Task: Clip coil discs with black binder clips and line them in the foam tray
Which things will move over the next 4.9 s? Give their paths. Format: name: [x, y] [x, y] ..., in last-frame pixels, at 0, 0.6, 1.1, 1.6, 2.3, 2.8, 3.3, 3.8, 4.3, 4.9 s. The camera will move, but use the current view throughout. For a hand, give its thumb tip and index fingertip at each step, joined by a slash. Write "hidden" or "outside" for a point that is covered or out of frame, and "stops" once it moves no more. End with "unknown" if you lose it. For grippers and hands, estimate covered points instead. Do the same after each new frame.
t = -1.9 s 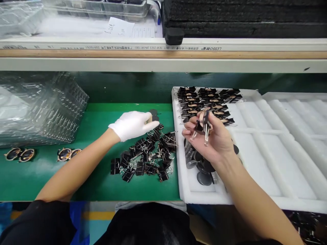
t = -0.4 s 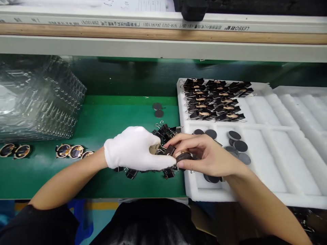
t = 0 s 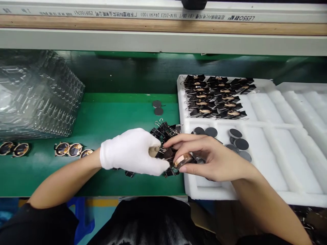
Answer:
gold watch case with black disc and clips: [183, 160] [190, 145] [186, 143] [181, 139] [223, 124] [264, 89] [250, 95] stops
black binder clip: [169, 154] [178, 146] [172, 142] [172, 141] [211, 125] [251, 89] [244, 91] hidden hidden hidden
gold watch case: [87, 154] [87, 154] [87, 154] [87, 154] hidden hidden hidden [80, 161] [93, 152] [179, 146]
dark grey disc: hidden hidden hidden hidden hidden hidden hidden hidden [182, 158] [177, 142]
left hand: [163, 161]/[144, 157] [168, 152]/[147, 157] [169, 136]/[158, 160] [172, 147]/[152, 151] [164, 144]/[165, 134] [157, 135]/[158, 132] [142, 138]/[146, 127] [90, 162]/[89, 141] [106, 153]/[100, 143] [180, 142]/[179, 125]
right hand: [179, 168]/[176, 166] [182, 155]/[183, 148] [181, 145]/[178, 142] [180, 148]/[178, 137] [221, 129]/[223, 124] [251, 91]/[257, 89] [259, 93]/[262, 90] unknown

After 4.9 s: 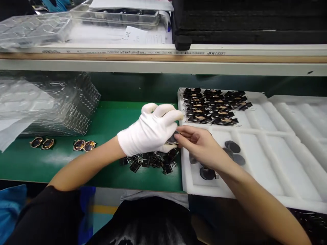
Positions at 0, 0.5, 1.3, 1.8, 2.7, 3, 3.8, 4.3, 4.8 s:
gold watch case: [172, 137] [190, 127] [174, 138] [174, 137] [197, 119] [195, 119] [173, 137] [187, 137] [188, 145]
dark grey disc: [173, 138] [191, 127] [177, 142] [178, 140] [199, 119] [197, 119] [177, 141] [190, 139] [189, 148]
black binder clip: hidden hidden [170, 132] [169, 133] [189, 124] [193, 127] hidden hidden hidden
black binder clip: hidden hidden hidden hidden [165, 128] [165, 128] [166, 139] [175, 142] [179, 152]
left hand: [176, 138]/[175, 126] [161, 139]/[147, 137] [165, 130]/[148, 138] [165, 141]/[148, 139] [161, 117]/[151, 126] [167, 123]/[157, 125] [163, 145]/[145, 141] [165, 147]/[149, 149] [169, 156]/[153, 157]
right hand: [173, 137]/[171, 131] [189, 126]/[187, 125] [175, 144]/[174, 137] [175, 140]/[176, 135] [196, 118]/[194, 118] [195, 114]/[193, 120] [174, 142]/[169, 140] [185, 140]/[186, 138] [185, 151]/[182, 149]

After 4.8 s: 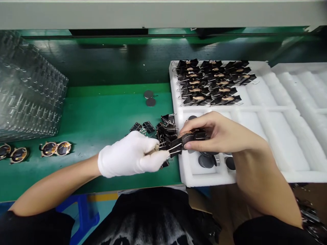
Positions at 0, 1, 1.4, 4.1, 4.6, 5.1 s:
gold watch case: [188, 139] [181, 138] [168, 128] hidden hidden hidden
dark grey disc: [188, 140] [175, 131] [169, 128] hidden hidden hidden
black binder clip: [175, 146] [167, 134] [157, 128] hidden hidden hidden
gold watch case: [4, 151] [4, 151] [4, 151] [4, 151] [4, 151] [48, 148]
gold watch case: [18, 155] [18, 155] [18, 155] [18, 155] [18, 155] [60, 157]
left hand: [163, 153]/[142, 157] [157, 127]/[146, 155] [161, 129]/[141, 144] [60, 155]/[36, 146] unknown
right hand: [183, 146]/[179, 142] [180, 137]/[172, 139] [182, 145]/[180, 94] unknown

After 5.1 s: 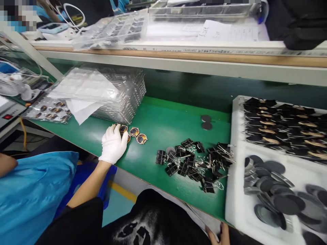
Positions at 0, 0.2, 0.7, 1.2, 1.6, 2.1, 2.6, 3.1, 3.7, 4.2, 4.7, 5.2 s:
gold watch case: [134, 132] [134, 132] [134, 132] [173, 128] [175, 127] [251, 122] [259, 123] [285, 123] [287, 128] [289, 140] [313, 116] [311, 123]
gold watch case: [142, 138] [149, 139] [166, 142] [168, 139] stops
gold watch case: [123, 129] [137, 132] [161, 130] [162, 129] stops
gold watch case: [127, 138] [139, 142] [156, 141] stops
dark grey disc: hidden hidden hidden hidden [296, 155] [246, 132] [241, 127] [258, 129] [260, 136] [267, 148] [276, 124] [276, 130]
black binder clip: hidden hidden hidden hidden hidden hidden hidden [203, 144] [246, 121] [250, 133] [246, 124] [256, 136]
left hand: [126, 133]/[120, 125] [140, 138]/[133, 127] [162, 134]/[164, 122] [171, 134]/[174, 124] [174, 130]/[173, 124] [235, 122]/[234, 113] [237, 131]/[242, 116] [206, 150]/[200, 139] [232, 117]/[213, 124] [243, 147]/[214, 134] [235, 132]/[215, 130] [242, 143]/[219, 140]

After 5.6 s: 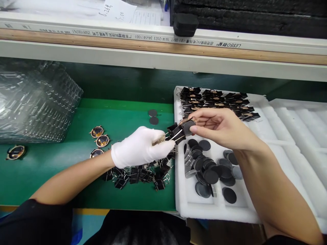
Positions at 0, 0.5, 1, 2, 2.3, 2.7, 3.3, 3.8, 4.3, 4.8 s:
gold watch case: [188, 127] [188, 128] [188, 112] [177, 127] [173, 143] [175, 145] [163, 119] [139, 115] [134, 115] [133, 115]
dark grey disc: [189, 127] [189, 129] [189, 113] [178, 127] [174, 144] [176, 146] [163, 119] [139, 115] [134, 115] [133, 115]
black binder clip: [178, 135] [179, 136] [181, 124] [181, 136] [179, 131] [176, 126] [173, 119] [152, 116] [140, 114] [138, 115]
black binder clip: hidden hidden hidden [145, 126] [168, 131] [166, 131] [126, 115] [126, 117] stops
left hand: [171, 143]/[151, 148] [173, 146]/[151, 150] [163, 133]/[153, 144] [141, 123]/[130, 129] [156, 118]/[145, 132] [162, 138]/[141, 139] [129, 108]/[116, 122] [128, 97]/[131, 88] [123, 99]/[126, 90] [124, 99]/[126, 91]
right hand: [186, 133]/[186, 124] [187, 133]/[186, 125] [187, 118]/[181, 114] [177, 128]/[174, 126] [172, 147]/[170, 140] [173, 144]/[171, 140] [160, 131]/[159, 116] [139, 120]/[138, 114] [134, 120]/[135, 116] [131, 120]/[133, 115]

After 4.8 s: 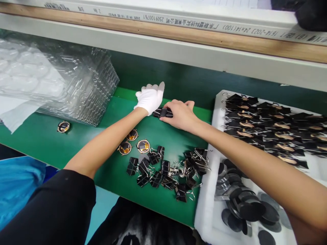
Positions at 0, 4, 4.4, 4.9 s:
gold watch case: [144, 146] [146, 146] [171, 146] [199, 158]
left hand: [157, 94]/[161, 84] [144, 151]/[149, 141] [170, 151]/[177, 132] [197, 156]/[212, 133]

